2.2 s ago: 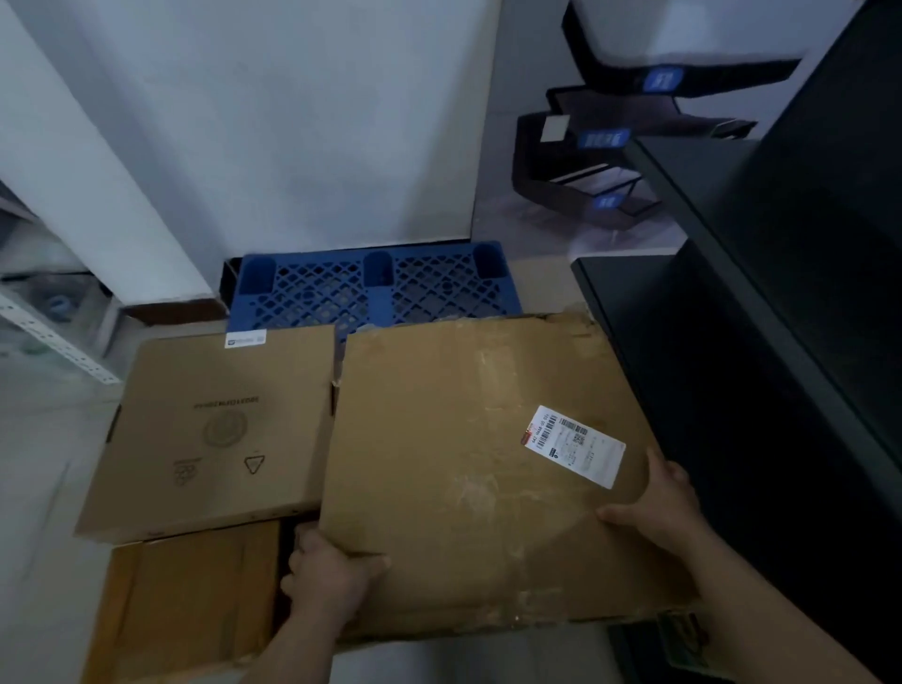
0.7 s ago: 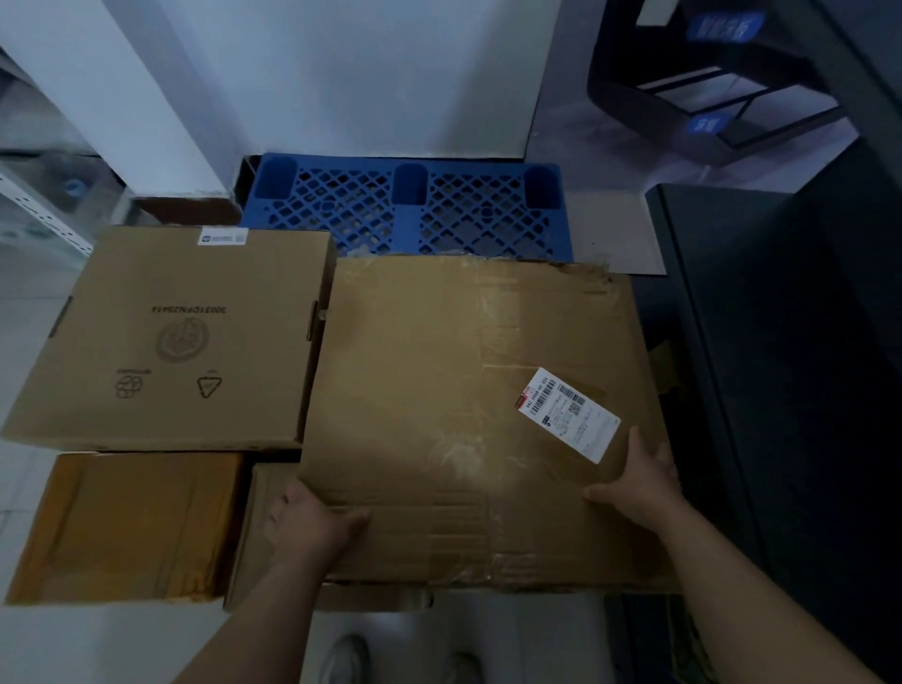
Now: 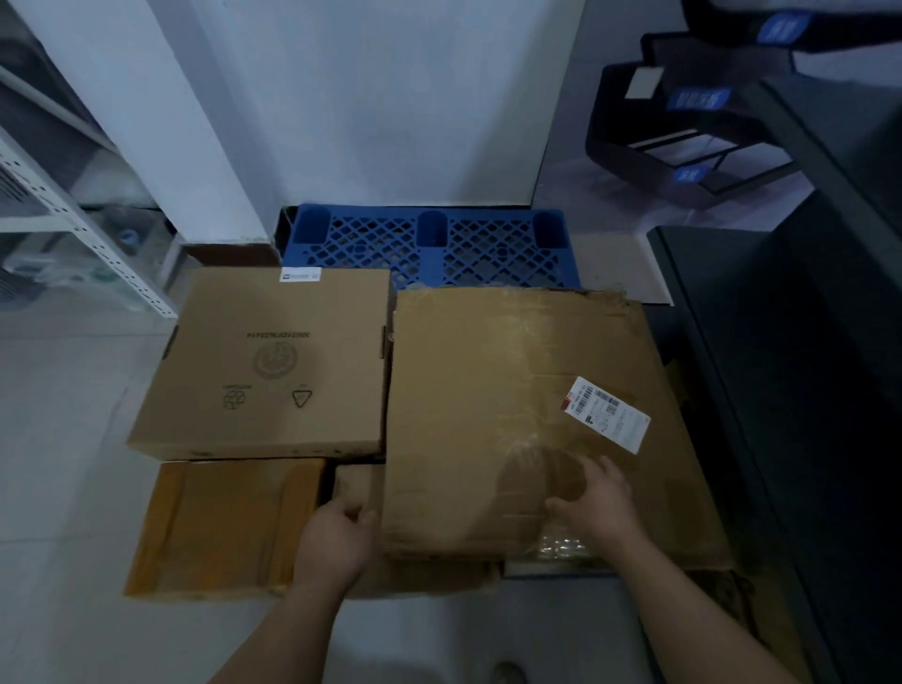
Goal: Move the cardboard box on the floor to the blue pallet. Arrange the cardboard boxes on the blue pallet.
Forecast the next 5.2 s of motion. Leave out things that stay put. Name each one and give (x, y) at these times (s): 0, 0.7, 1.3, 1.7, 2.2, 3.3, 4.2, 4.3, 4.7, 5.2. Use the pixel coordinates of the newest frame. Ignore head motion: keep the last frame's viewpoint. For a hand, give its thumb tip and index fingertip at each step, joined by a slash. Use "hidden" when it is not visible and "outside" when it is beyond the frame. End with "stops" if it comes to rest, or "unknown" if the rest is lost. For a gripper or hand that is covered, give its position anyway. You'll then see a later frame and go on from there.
orange-taped cardboard box: (225, 526) (225, 526) (225, 526) (225, 526) (274, 506) (283, 464) stops
plain cardboard box with clear tape: hidden hidden hidden (240, 600) (250, 590) (260, 585) (274, 577) stops
cardboard box with yellow tape strip: hidden hidden (421, 582) (421, 582) (421, 582) (397, 593) (396, 599) (399, 596) (392, 595) (395, 603)
left hand: (369, 508)/(355, 502) (176, 609)/(182, 601) (75, 640)/(97, 620) (158, 578)/(171, 566) (186, 552)/(198, 554) (256, 598)/(265, 585) (366, 612)/(399, 603) (366, 612)/(398, 602) (453, 622)/(485, 613) (471, 592)/(500, 576)
right hand: (547, 500)/(577, 453) (358, 637)/(396, 603) (260, 665)/(308, 646) (280, 618)/(317, 605) (282, 580)/(317, 562) (349, 584)/(375, 569) (446, 628)/(467, 602) (449, 621)/(469, 593) (500, 625)/(516, 604) (506, 622)/(520, 600)

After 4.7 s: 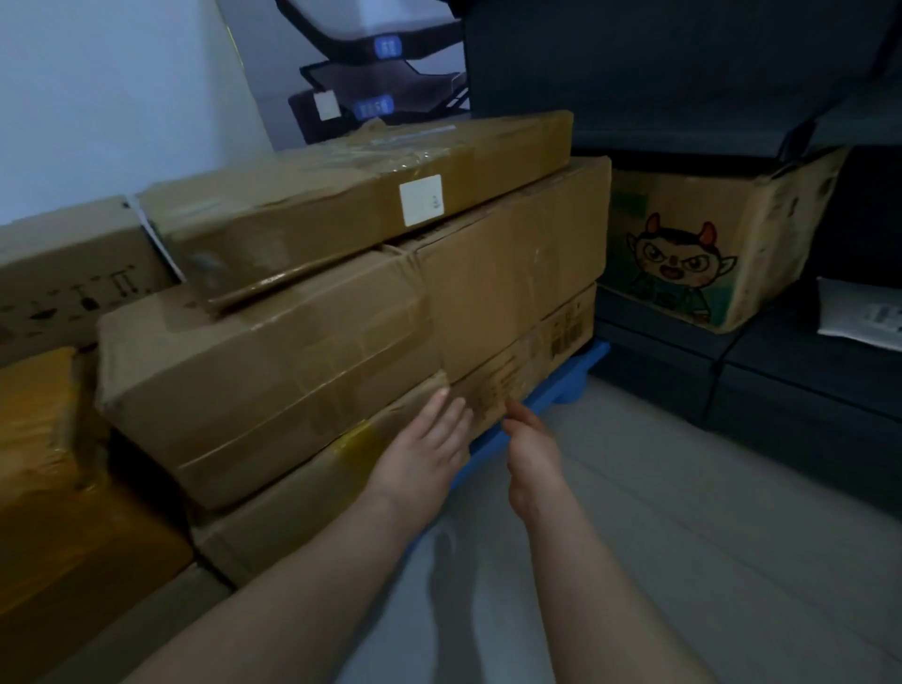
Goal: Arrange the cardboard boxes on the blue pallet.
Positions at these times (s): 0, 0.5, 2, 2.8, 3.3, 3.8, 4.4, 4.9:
orange-taped cardboard box: (63, 501) (63, 501) (63, 501) (15, 536) (33, 521) (75, 500) (64, 490) (73, 509)
left hand: (450, 478)/(477, 427) (454, 451)/(472, 409) (351, 406)/(363, 333) outside outside outside outside outside
right hand: (503, 423)/(506, 402) (513, 427)/(511, 405) (415, 360)/(436, 320) (112, 445)/(255, 371) (113, 445)/(240, 376) (78, 447)/(210, 373) outside outside

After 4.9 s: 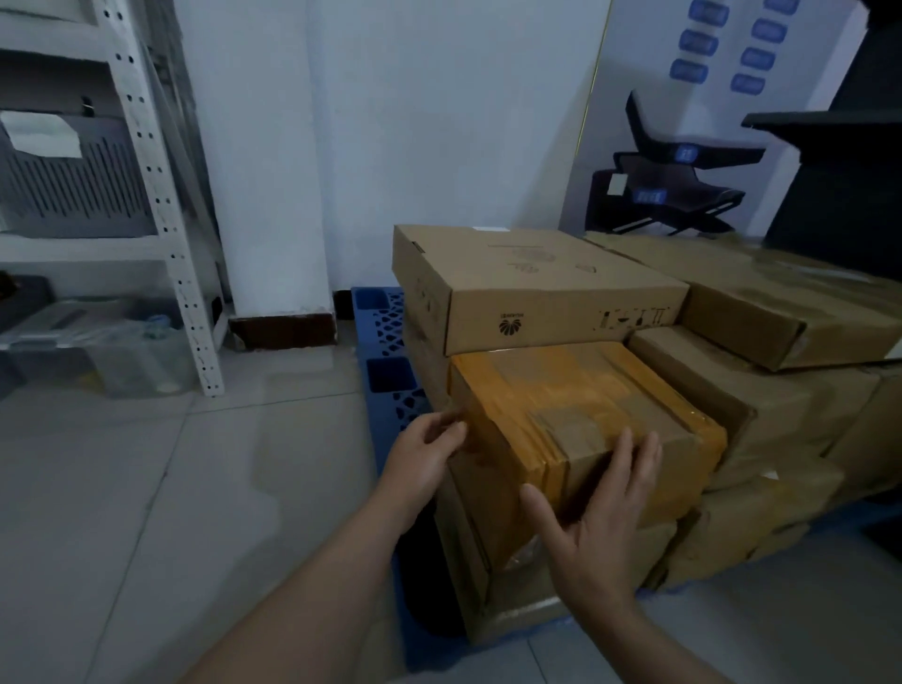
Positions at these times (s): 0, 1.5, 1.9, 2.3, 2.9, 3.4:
orange-taped cardboard box: (578, 444) (566, 449) (554, 442) stops
left hand: (467, 420)/(462, 418) (443, 401)/(443, 423) (452, 300)/(450, 309) (476, 295)/(454, 313) (472, 279)/(461, 281) (460, 278)/(442, 272)
right hand: (525, 482)/(623, 421) (536, 493)/(648, 469) (732, 368)/(782, 359) (777, 347)/(805, 310) (792, 335)/(788, 317) (801, 346)/(789, 318)

